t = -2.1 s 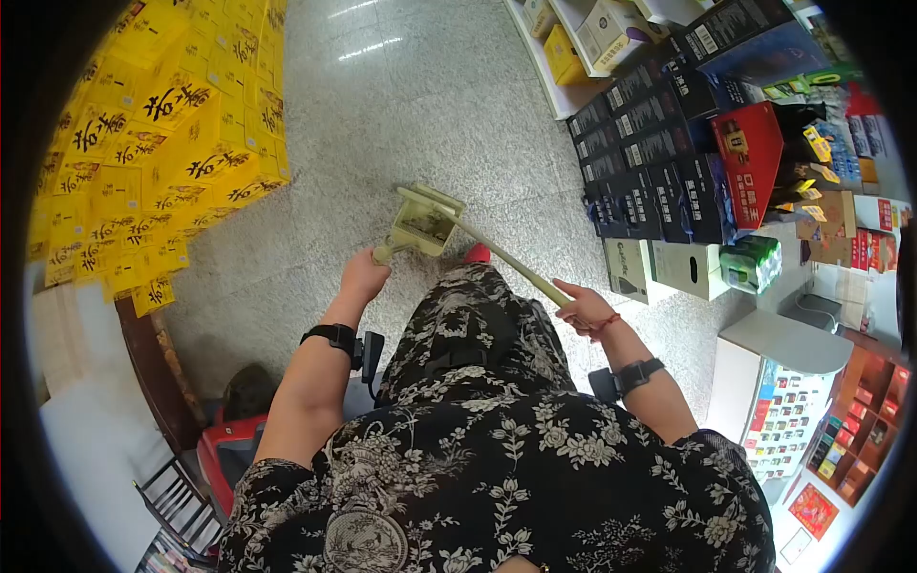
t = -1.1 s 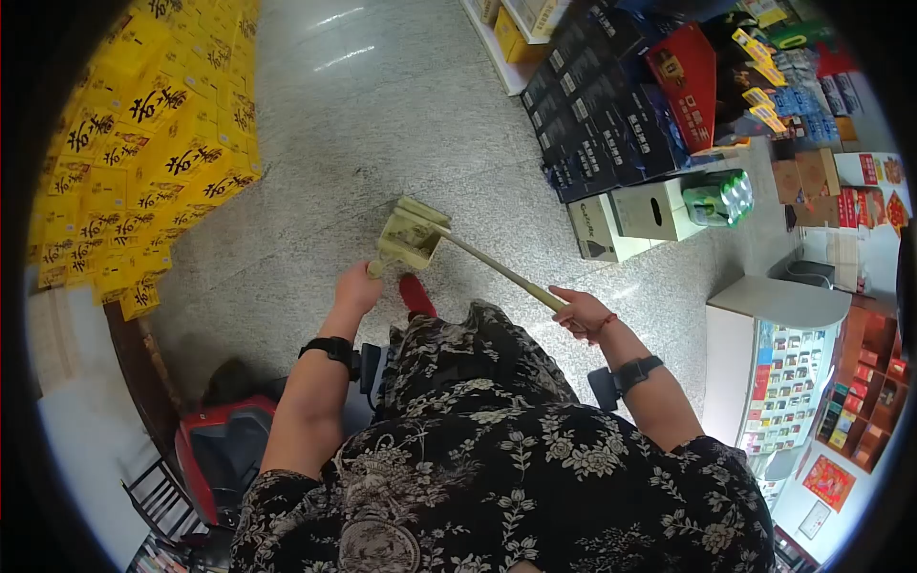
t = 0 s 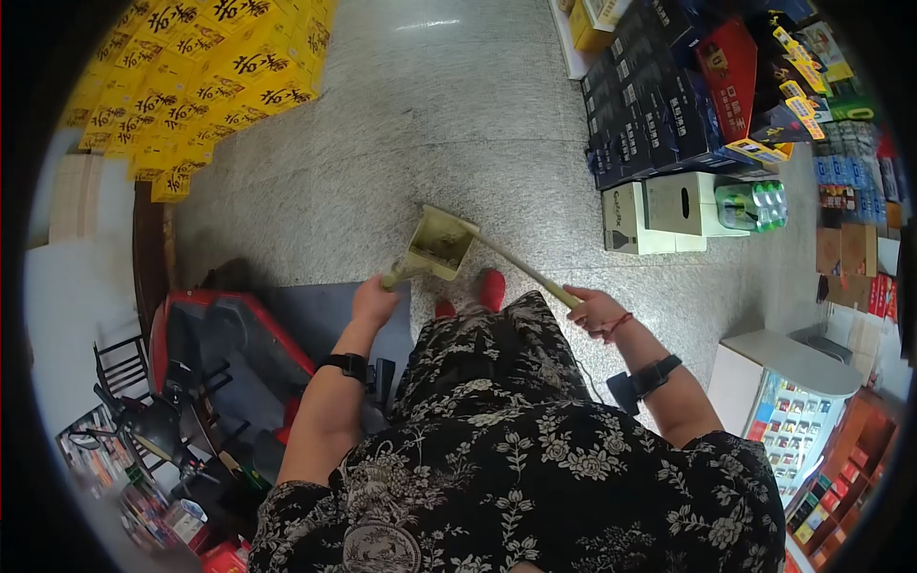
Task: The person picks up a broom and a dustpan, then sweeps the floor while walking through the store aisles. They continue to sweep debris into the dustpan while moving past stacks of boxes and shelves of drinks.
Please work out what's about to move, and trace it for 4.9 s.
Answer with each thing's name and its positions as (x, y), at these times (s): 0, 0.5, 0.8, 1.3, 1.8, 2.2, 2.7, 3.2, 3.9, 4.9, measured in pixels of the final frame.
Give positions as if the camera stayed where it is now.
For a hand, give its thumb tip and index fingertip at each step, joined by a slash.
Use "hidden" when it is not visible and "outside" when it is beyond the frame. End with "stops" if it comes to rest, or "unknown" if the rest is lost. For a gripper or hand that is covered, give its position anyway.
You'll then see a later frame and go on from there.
pale green dustpan: (440, 244) (392, 276) (389, 284) (477, 293) (601, 344) (643, 357) (686, 362) (730, 343) (758, 353) (788, 345)
pale green broom: (507, 256) (474, 237) (446, 312) (581, 317) (641, 378) (693, 405) (702, 392) (746, 387) (766, 388) (789, 372)
left hand: (394, 294)/(391, 285) (346, 332)/(343, 324) (346, 337)/(344, 328) (417, 334)/(415, 319) (558, 372)/(552, 358) (607, 378)/(603, 364) (661, 370)/(659, 359) (712, 354)/(710, 345) (750, 358)/(748, 350) (781, 354)/(778, 347)
right hand: (571, 320)/(564, 289) (494, 295)/(491, 268) (510, 368)/(499, 336) (593, 395)/(604, 365) (645, 432)/(647, 404) (693, 468)/(697, 446) (691, 436)/(696, 418) (739, 441)/(740, 427) (762, 424)/(760, 409) (787, 408)/(784, 395)

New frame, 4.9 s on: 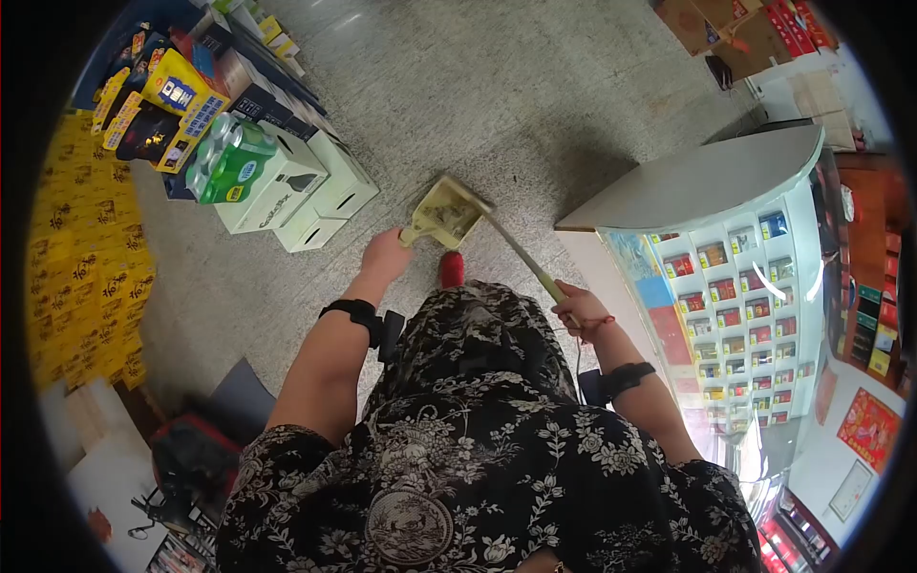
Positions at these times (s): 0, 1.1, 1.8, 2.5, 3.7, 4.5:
pale green dustpan: (446, 215) (409, 110) (416, 53) (373, 28) outside outside
pale green broom: (516, 246) (456, 106) (528, 14) outside outside outside
left hand: (407, 250)/(404, 241) (363, 147)/(356, 145) (383, 84)/(375, 89) (345, 61)/(338, 69) (317, 18)/(310, 27) outside
right hand: (556, 313)/(556, 285) (525, 134)/(513, 120) (553, 38)/(548, 35) outside outside outside

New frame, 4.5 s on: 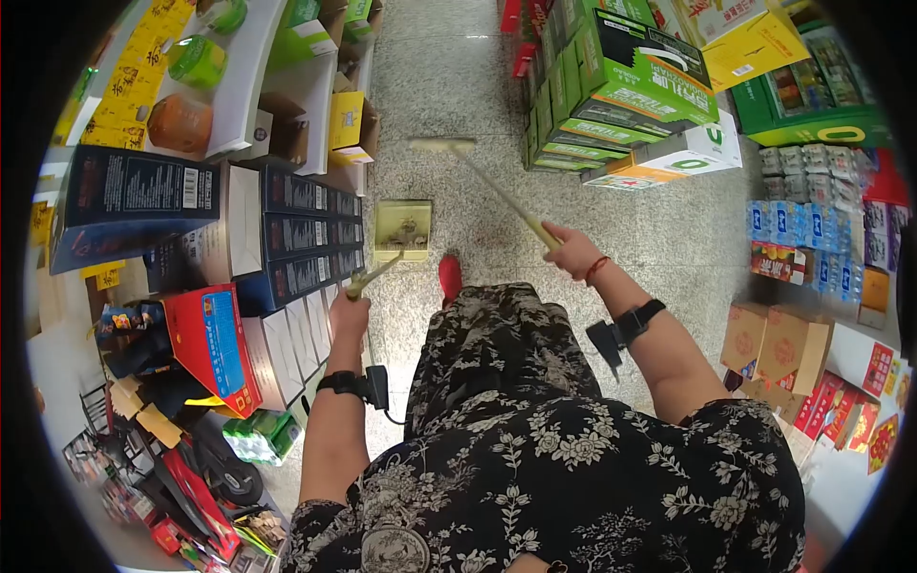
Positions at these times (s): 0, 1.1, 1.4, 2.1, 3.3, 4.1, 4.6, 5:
pale green dustpan: (403, 232) (398, 138) (406, 107) (427, 51) (376, 11) outside outside outside
pale green broom: (500, 192) (492, 76) (479, 89) (507, 11) outside outside outside outside
left hand: (363, 301)/(354, 292) (350, 182)/(349, 176) (355, 147)/(353, 144) (377, 73)/(372, 73) (339, 36)/(336, 38) (349, 9)/(346, 10) outside outside
right hand: (546, 259)/(543, 224) (509, 128)/(510, 122) (498, 130)/(496, 116) (511, 45)/(511, 42) (440, 6)/(438, 5) outside outside outside

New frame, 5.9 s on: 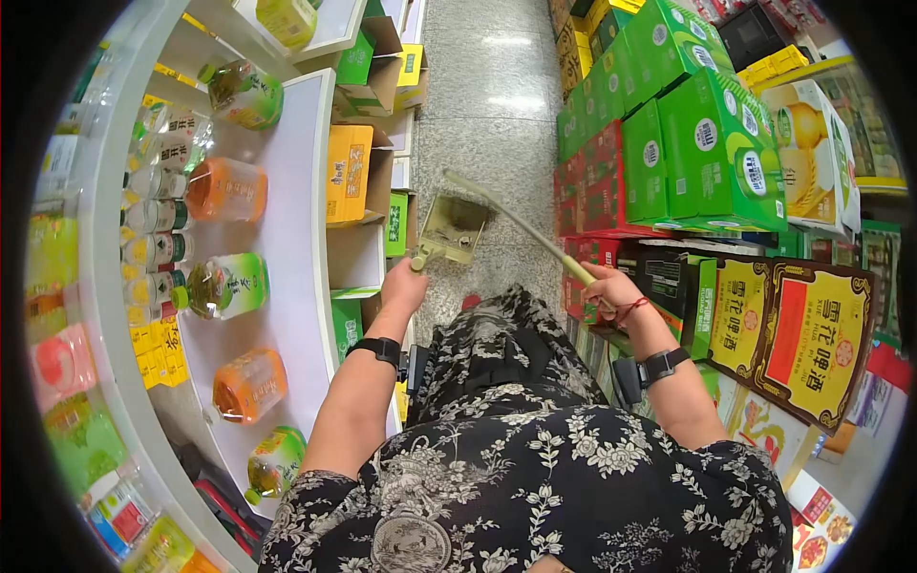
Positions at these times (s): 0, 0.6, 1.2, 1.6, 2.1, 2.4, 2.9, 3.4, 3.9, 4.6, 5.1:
pale green dustpan: (451, 229) (466, 146) (473, 88) (458, 64) (451, 50) (462, 34) (482, 11) outside outside outside outside
pale green broom: (530, 231) (543, 134) (548, 65) (550, 61) (521, 42) (554, 11) (543, 10) outside outside outside outside
left hand: (421, 276)/(417, 268) (428, 186)/(420, 182) (440, 117)/(434, 116) (429, 87)/(424, 87) (427, 69)/(423, 69) (435, 52)/(429, 52) (453, 23)/(448, 24) outside outside outside outside
right hand: (583, 294)/(575, 265) (561, 186)/(557, 173) (590, 109)/(586, 98) (562, 93)/(566, 88) (575, 68)/(568, 67) (576, 38)/(580, 37) (564, 33)/(562, 32) outside outside outside outside

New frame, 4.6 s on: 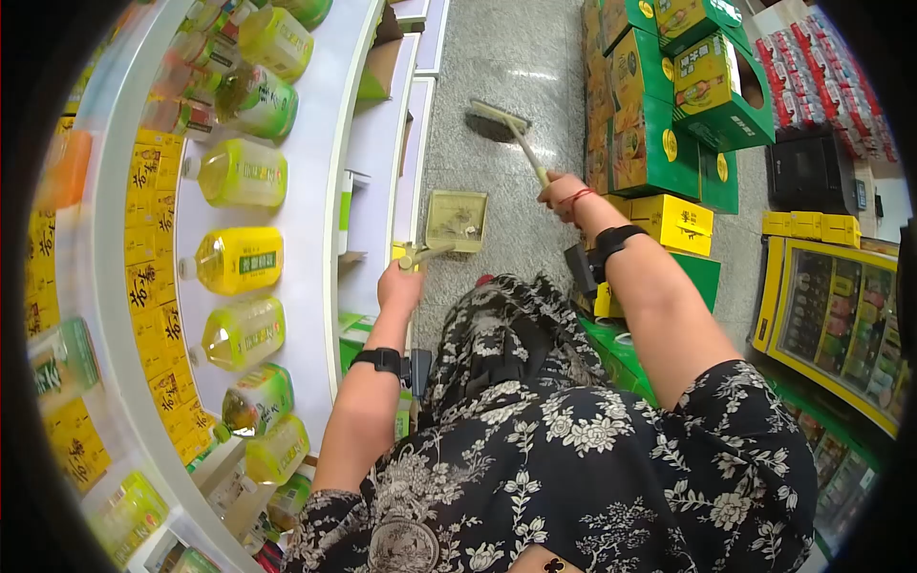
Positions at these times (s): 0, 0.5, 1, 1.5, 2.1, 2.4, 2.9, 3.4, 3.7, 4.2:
pale green dustpan: (454, 223) (465, 182) (500, 103) (511, 71) (489, 29) (487, 17) outside outside outside outside
pale green broom: (523, 146) (535, 169) (612, 59) (578, 67) (594, 11) (544, 22) outside outside outside outside
left hand: (418, 270)/(410, 267) (424, 226)/(417, 219) (456, 142)/(449, 140) (477, 93)/(470, 91) (456, 50)/(450, 50) (457, 37)/(450, 37) (462, 5)/(457, 7) outside outside outside
right hand: (538, 202)/(540, 185) (597, 213)/(581, 191) (628, 102)/(624, 93) (640, 100)/(621, 91) (608, 35)/(608, 35) (588, 48)/(581, 43) outside outside outside outside

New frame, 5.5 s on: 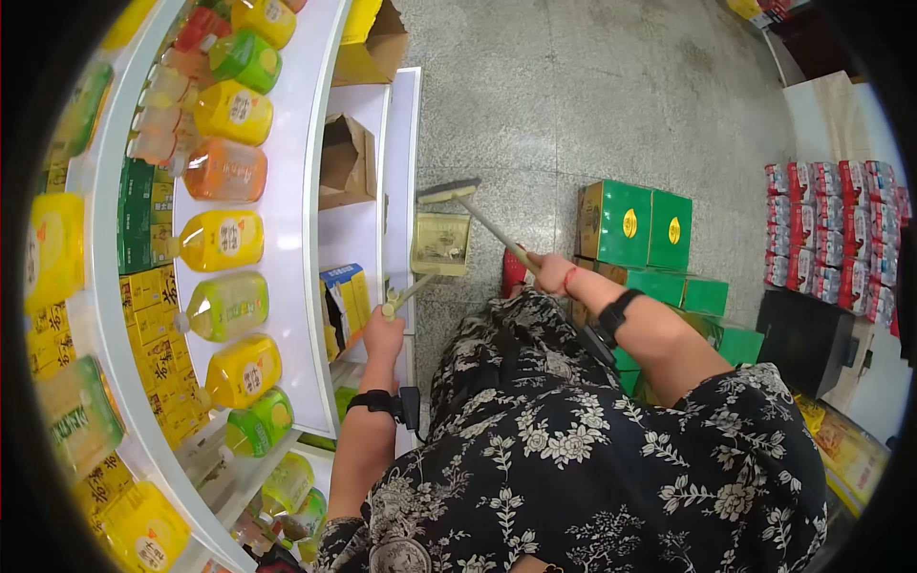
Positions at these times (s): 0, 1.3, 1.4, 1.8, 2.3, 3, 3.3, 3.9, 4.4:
pale green dustpan: (438, 245) (497, 110) (491, 97) (464, 72) (467, 40) (488, 6) outside outside outside
pale green broom: (487, 225) (586, 126) (601, 106) (577, 66) (546, 21) outside outside outside outside
left hand: (398, 319)/(392, 311) (461, 145)/(455, 139) (453, 131)/(447, 126) (422, 99)/(416, 97) (428, 63)/(422, 63) (454, 25)/(445, 28) (451, 7)/(442, 12) outside outside
right hand: (537, 282)/(527, 252) (651, 182)/(637, 167) (655, 164)/(644, 150) (585, 100)/(584, 96) (605, 43)/(594, 45) (584, 9)/(569, 7) outside outside outside

